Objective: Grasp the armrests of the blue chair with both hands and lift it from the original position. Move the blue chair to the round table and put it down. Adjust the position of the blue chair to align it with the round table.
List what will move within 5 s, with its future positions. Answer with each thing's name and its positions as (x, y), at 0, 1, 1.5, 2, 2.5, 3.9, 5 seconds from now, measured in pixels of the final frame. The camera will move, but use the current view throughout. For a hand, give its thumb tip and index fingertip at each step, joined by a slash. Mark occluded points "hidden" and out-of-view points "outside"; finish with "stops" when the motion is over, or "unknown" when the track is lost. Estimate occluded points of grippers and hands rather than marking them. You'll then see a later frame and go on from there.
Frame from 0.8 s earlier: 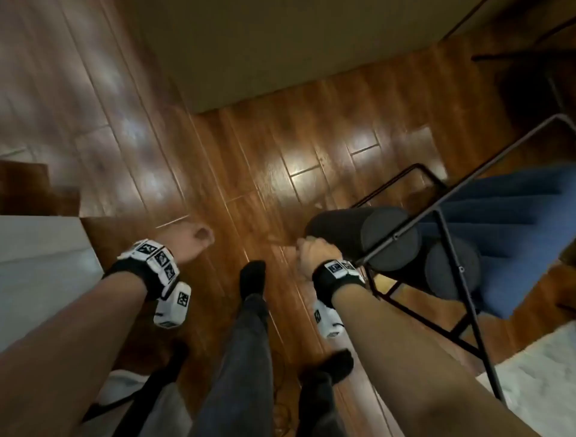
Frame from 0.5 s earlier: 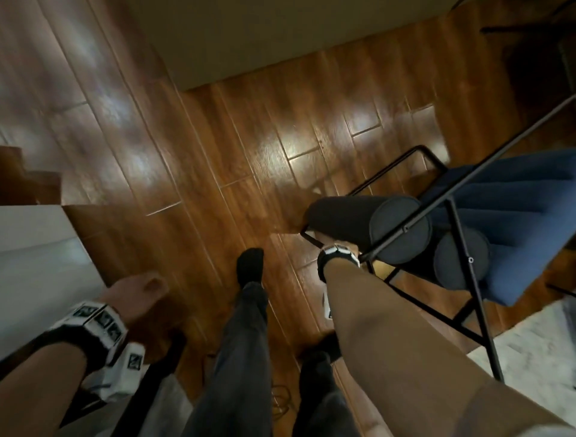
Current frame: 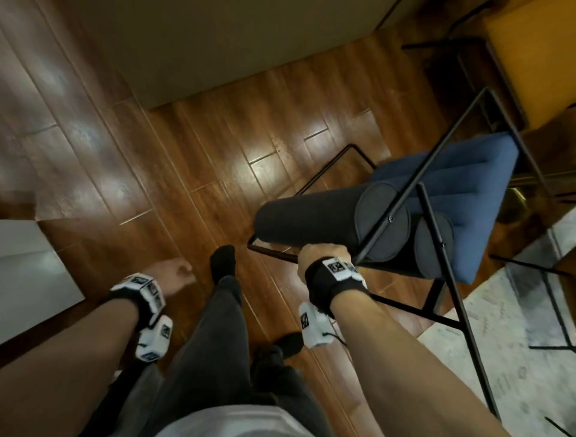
blue armchair with black frame: (419, 219) outside (572, 427) hidden hidden hidden outside
left hand: (195, 279)/(191, 272) outside/(416, 420) (444, 425)/(430, 393) unknown
right hand: (310, 263)/(310, 261) outside outside unknown

